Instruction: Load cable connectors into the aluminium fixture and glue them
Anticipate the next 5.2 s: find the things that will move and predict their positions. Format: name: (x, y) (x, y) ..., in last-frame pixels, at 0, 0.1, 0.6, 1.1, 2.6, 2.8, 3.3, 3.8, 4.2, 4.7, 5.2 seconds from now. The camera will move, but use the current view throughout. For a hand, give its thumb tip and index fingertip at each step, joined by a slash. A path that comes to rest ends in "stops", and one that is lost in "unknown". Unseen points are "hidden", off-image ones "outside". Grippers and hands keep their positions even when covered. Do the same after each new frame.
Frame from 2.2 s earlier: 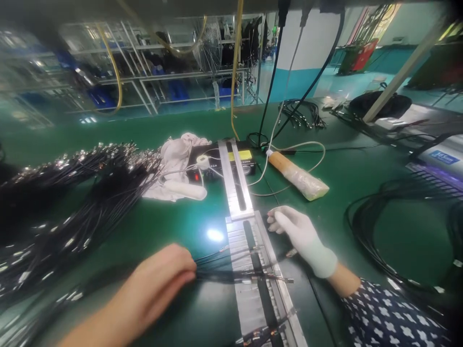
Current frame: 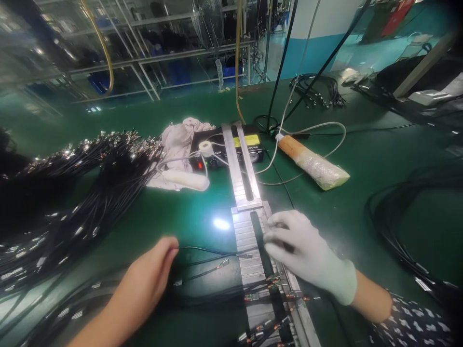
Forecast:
slotted aluminium fixture: (250, 217) (250, 217) (250, 217) (250, 217) (250, 217) (250, 217) (250, 217) (250, 217) (245, 247) (246, 242) (246, 242)
black cable with connector: (206, 250) (202, 243) (212, 240) (208, 246) (225, 224) (226, 225) (227, 223) (222, 222) (217, 251) stops
black cable with connector: (199, 275) (199, 275) (199, 275) (199, 275) (199, 275) (199, 275) (199, 275) (199, 275) (193, 303) (224, 263) (228, 261)
left hand: (178, 254)/(177, 258) (181, 258)/(181, 256) (238, 236)/(238, 239) (197, 249)/(197, 247) (223, 225)/(233, 224) (224, 225)/(237, 223) (227, 225)/(239, 223) (218, 235)/(233, 225) (189, 295)/(188, 304) (223, 263)/(241, 261) (222, 267)/(240, 259)
right hand: (270, 242)/(267, 244) (271, 247)/(270, 251) (281, 238)/(281, 255) (278, 233)/(281, 254) (279, 225)/(277, 242) (281, 223)/(278, 240) (283, 209)/(272, 201) (269, 220)/(259, 206) (265, 258)/(252, 234) (281, 242)/(273, 221) (278, 242)/(269, 224)

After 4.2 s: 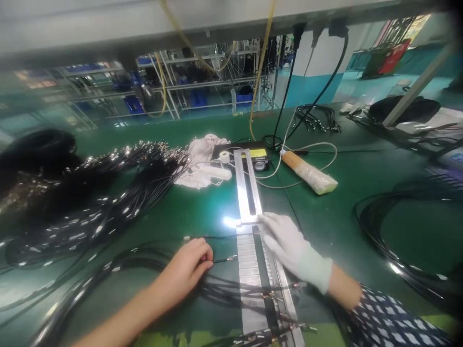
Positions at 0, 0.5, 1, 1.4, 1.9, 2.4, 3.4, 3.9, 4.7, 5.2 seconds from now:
black cable with connector: (212, 262) (235, 238) (238, 239) (230, 240) stops
black cable with connector: hidden hidden hidden (250, 273) (220, 253) (234, 244) stops
left hand: (208, 259)/(207, 266) (235, 236)/(248, 239) (234, 241)/(248, 237) (245, 269)/(247, 263) (205, 257)/(211, 249) (227, 247)/(240, 245) (231, 262)/(244, 252) (231, 261)/(246, 255) (223, 247)/(244, 247) (221, 258)/(241, 248)
right hand: (267, 235)/(258, 219) (280, 223)/(274, 210) (278, 224)/(271, 212) (279, 220)/(274, 211) (281, 218)/(276, 213) (279, 221)/(274, 214) stops

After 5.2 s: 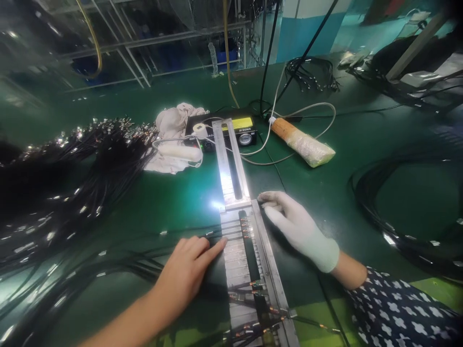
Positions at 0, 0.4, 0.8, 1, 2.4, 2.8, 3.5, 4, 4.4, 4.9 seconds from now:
black cable with connector: hidden (223, 292) (220, 251) (221, 248) (218, 251) (220, 250) (221, 251) (222, 251) (219, 254) hidden
left hand: (203, 253)/(226, 240) (216, 294)/(218, 300) (209, 256)/(222, 256) (206, 252)/(227, 250) (203, 266)/(220, 258) (201, 263)/(221, 253) (199, 264)/(221, 252) (203, 266)/(224, 254) (208, 278)/(224, 260) (215, 279)/(223, 286)
right hand: (266, 206)/(259, 199) (267, 215)/(260, 208) (267, 214)/(259, 206) (268, 213)/(258, 207) (271, 221)/(262, 215) stops

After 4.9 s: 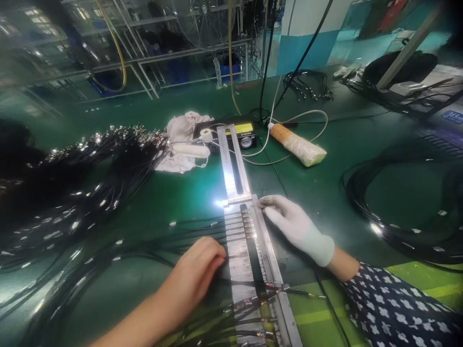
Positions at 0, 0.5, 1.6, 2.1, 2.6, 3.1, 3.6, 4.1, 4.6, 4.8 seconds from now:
black cable with connector: (224, 257) (230, 244) (230, 245) (219, 247) (219, 247) (219, 247) hidden hidden hidden hidden
black cable with connector: hidden hidden hidden (215, 278) (235, 276) (255, 275) (229, 253) stops
left hand: (219, 259)/(226, 265) (233, 249)/(243, 248) (226, 253)/(244, 245) (209, 283)/(210, 292) unknown

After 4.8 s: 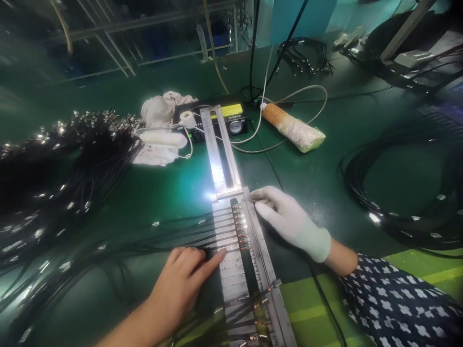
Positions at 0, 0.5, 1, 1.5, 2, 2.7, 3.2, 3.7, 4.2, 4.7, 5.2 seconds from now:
bunch of black cables: (206, 330) (206, 330) (206, 330) (206, 330) (206, 330) (206, 330) (206, 330) (206, 330) (206, 330) (206, 330) (152, 328)
black cable with connector: (216, 254) (211, 254) (205, 254) hidden hidden hidden hidden hidden hidden hidden hidden
black cable with connector: hidden hidden (201, 266) (222, 259) (219, 261) (220, 259) (221, 259) (216, 260) (211, 255) (205, 250) (200, 245)
left hand: (195, 268)/(221, 253) (208, 263)/(227, 247) unknown
right hand: (257, 204)/(249, 200) (258, 205)/(250, 200) (259, 205)/(250, 202) (258, 204)/(249, 200) (257, 203)/(249, 201) (258, 203)/(249, 199) (258, 204)/(248, 199) (257, 202)/(248, 197) (249, 219)/(243, 203) (243, 197)/(242, 184) (241, 204)/(241, 190)

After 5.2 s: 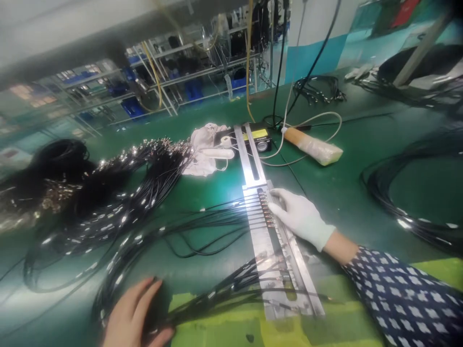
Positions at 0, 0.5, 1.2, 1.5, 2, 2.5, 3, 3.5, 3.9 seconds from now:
bunch of black cables: (195, 307) (200, 262) (193, 273) stops
black cable with connector: (235, 237) (235, 237) (235, 237) (246, 237) (247, 234) (243, 235) (239, 235) stops
left hand: (162, 322)/(156, 285) (181, 265)/(186, 230) (210, 248)/(213, 249) (248, 244)/(258, 241) (237, 239)/(253, 231) unknown

